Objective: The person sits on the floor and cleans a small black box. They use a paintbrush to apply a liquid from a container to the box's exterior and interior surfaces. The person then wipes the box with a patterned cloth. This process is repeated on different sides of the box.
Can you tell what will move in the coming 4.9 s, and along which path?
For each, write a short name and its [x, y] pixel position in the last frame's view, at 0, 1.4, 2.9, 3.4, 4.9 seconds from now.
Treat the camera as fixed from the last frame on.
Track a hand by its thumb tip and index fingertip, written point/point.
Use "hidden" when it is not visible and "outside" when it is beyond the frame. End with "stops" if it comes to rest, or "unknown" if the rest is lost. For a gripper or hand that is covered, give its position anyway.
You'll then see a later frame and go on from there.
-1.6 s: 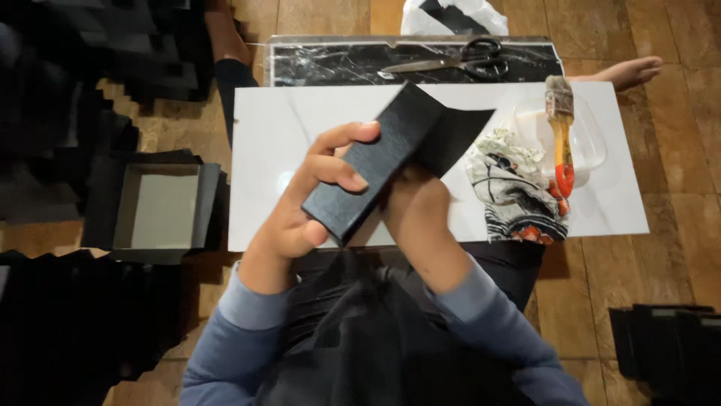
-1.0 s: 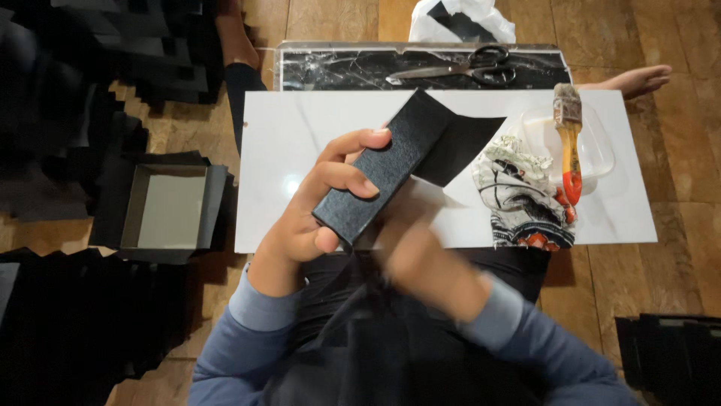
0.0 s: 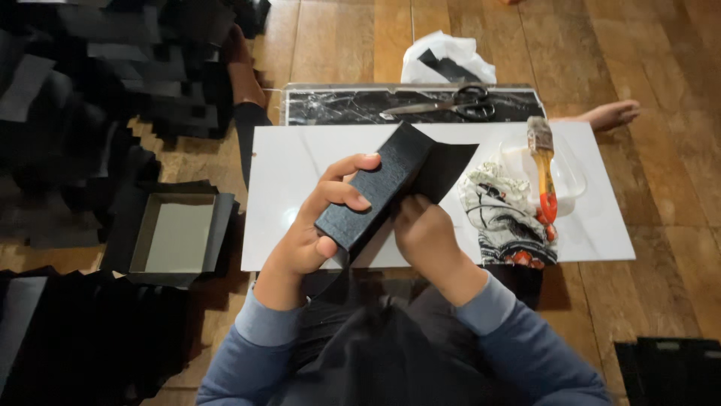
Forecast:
black cardboard box with paper flaps: [389, 189] [312, 186] [334, 128] [343, 121] [349, 163]
left hand: [324, 264]/[363, 213] [200, 195]/[244, 162] [307, 153]/[311, 129] [350, 214]/[309, 119] [281, 192]/[301, 155]
right hand: [388, 234]/[392, 230] [405, 248]/[404, 236] [334, 194]/[330, 193] [338, 216]/[328, 181] [337, 248]/[336, 214]

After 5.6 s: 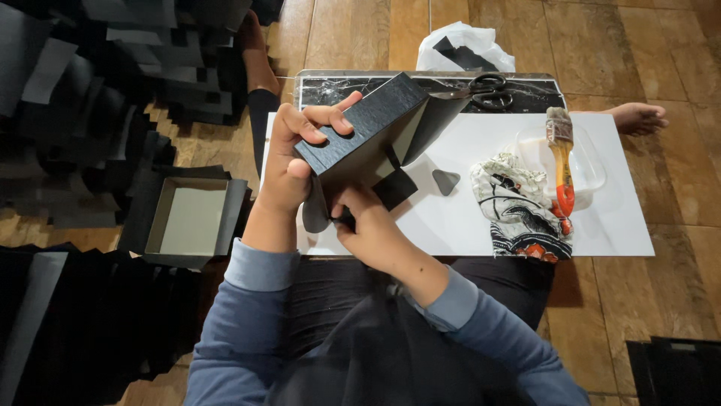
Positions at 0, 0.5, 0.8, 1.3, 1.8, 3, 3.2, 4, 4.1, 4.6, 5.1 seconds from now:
paintbrush with orange-tipped handle: [561, 160] [561, 160] [561, 160] [561, 160] [597, 156] [391, 213] [404, 203] [392, 184] [400, 179] [398, 205] [395, 186]
left hand: [295, 181]/[314, 143] [298, 181]/[318, 143] [298, 182]/[321, 144] [296, 187]/[339, 162] [288, 190]/[335, 159] [313, 195]/[356, 170] [314, 196]/[356, 171] [315, 193]/[355, 170] [317, 193]/[356, 170] [319, 192]/[356, 170] [312, 188]/[354, 165]
right hand: [335, 229]/[332, 212] [383, 192]/[379, 190] [409, 201]/[404, 199] [581, 168]/[559, 164] [576, 168]/[573, 159] [387, 204]/[389, 201] [386, 198]/[388, 195] [374, 201]/[374, 199] [375, 197]/[376, 194] [389, 194]/[386, 193] [381, 191]/[389, 190]

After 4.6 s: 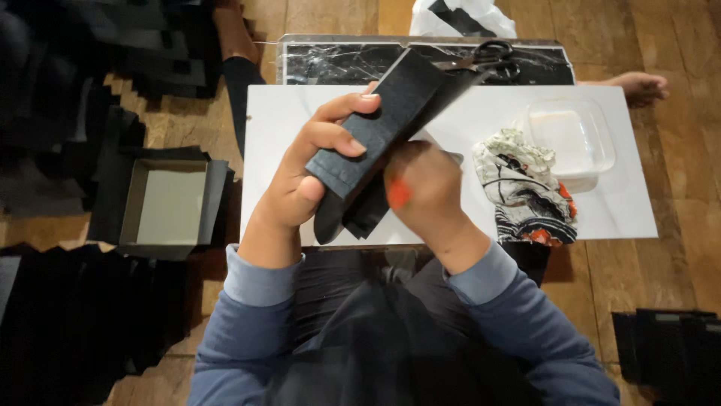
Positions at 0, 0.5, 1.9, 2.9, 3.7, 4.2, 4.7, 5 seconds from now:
black cardboard box with paper flaps: [381, 133] [370, 130] [374, 135] [385, 131] [378, 139] [345, 146] [374, 158] [382, 151]
paintbrush with orange-tipped handle: [397, 189] [395, 170] [397, 195] [398, 194] [380, 230] [593, 123] stops
left hand: [313, 188]/[355, 157] [304, 182]/[352, 151] [294, 174]/[341, 146] [306, 182]/[351, 153] [305, 186]/[353, 155] [224, 128]/[287, 111] [258, 154]/[324, 140] [277, 186]/[347, 157]
right hand: [386, 176]/[383, 175] [379, 174]/[387, 173] [371, 205]/[360, 196] [390, 196]/[388, 190] [391, 211]/[387, 217] [592, 128]/[587, 112] [403, 239]/[392, 230] [342, 238]/[339, 238]

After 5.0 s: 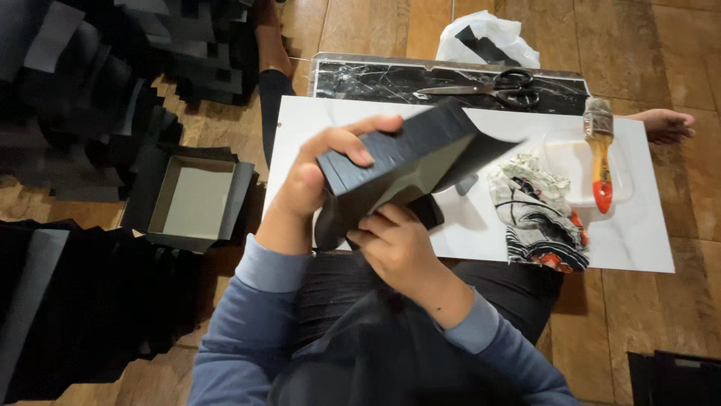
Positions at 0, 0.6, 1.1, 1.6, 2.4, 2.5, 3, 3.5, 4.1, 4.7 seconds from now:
black cardboard box with paper flaps: [400, 164] [406, 174] [405, 171] [400, 169] [392, 166] [393, 171] [406, 171] [407, 175] [413, 172] [403, 170]
left hand: [304, 184]/[368, 165] [307, 209]/[377, 184] [308, 206]/[370, 182] [310, 210]/[370, 182] [295, 175]/[360, 155] [295, 174]/[361, 155] [310, 208]/[378, 182] [313, 206]/[378, 178] [316, 208]/[382, 179] [311, 199]/[376, 168]
right hand: [355, 243]/[353, 242] [353, 228]/[355, 223] [363, 253]/[357, 240] [356, 236]/[366, 237] [428, 220]/[436, 209] [440, 212]/[440, 207] [409, 197]/[407, 204] [430, 215]/[426, 203] [426, 218]/[422, 188] [429, 209]/[421, 193]

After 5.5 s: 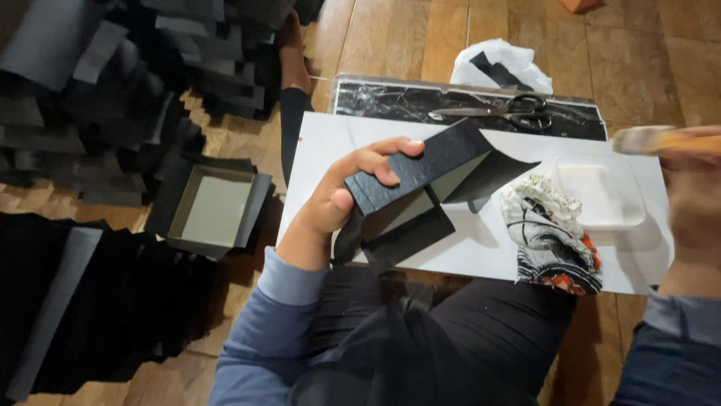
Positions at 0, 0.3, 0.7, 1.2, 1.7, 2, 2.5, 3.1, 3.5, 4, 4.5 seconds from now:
black cardboard box with paper flaps: [419, 186] [418, 179] [422, 176] [424, 177] [421, 177] [422, 173] [418, 172] [416, 179] [383, 161] [370, 181] [369, 171]
paintbrush with orange-tipped handle: [676, 141] [566, 177] [413, 228] [415, 232] [430, 252] [418, 228] [407, 232] [434, 233] [628, 181] [608, 180] [608, 180]
patterned cloth: [550, 235] [550, 235] [550, 235] [550, 235] [550, 235] [550, 235] [550, 235] [550, 235] [550, 235] [550, 235] [528, 261]
left hand: [344, 204]/[392, 190] [335, 204]/[394, 178] [336, 209]/[391, 181] [336, 210]/[391, 183] [336, 208]/[390, 183] [336, 203]/[391, 181] [337, 202]/[392, 180] [336, 200]/[391, 178] [298, 136]/[337, 120] [353, 178]/[347, 159] [405, 199]/[392, 195]

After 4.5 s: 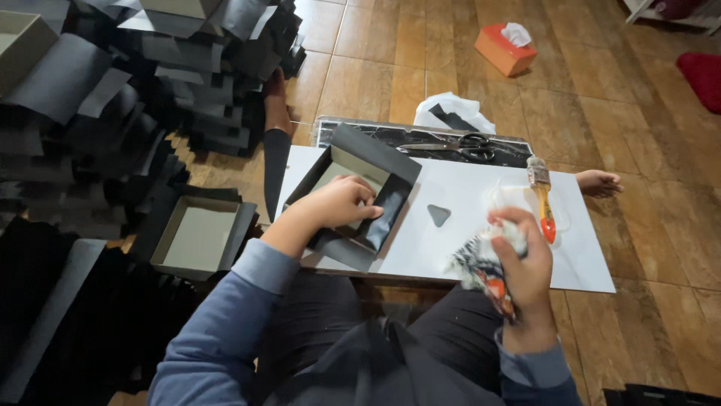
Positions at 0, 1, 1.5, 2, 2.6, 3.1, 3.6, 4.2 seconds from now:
black cardboard box with paper flaps: [351, 197] [344, 183] [344, 184] [343, 186] [342, 185] [358, 191] stops
patterned cloth: [487, 263] [398, 231] [395, 212] [399, 201] [398, 199] [488, 275] [422, 236] [387, 252]
right hand: [491, 237]/[501, 229] [388, 199]/[394, 209] [392, 189]/[399, 200] [397, 177]/[403, 190] [395, 179]/[399, 190] [437, 252]/[437, 225] [413, 208]/[413, 209] [383, 236]/[384, 235]

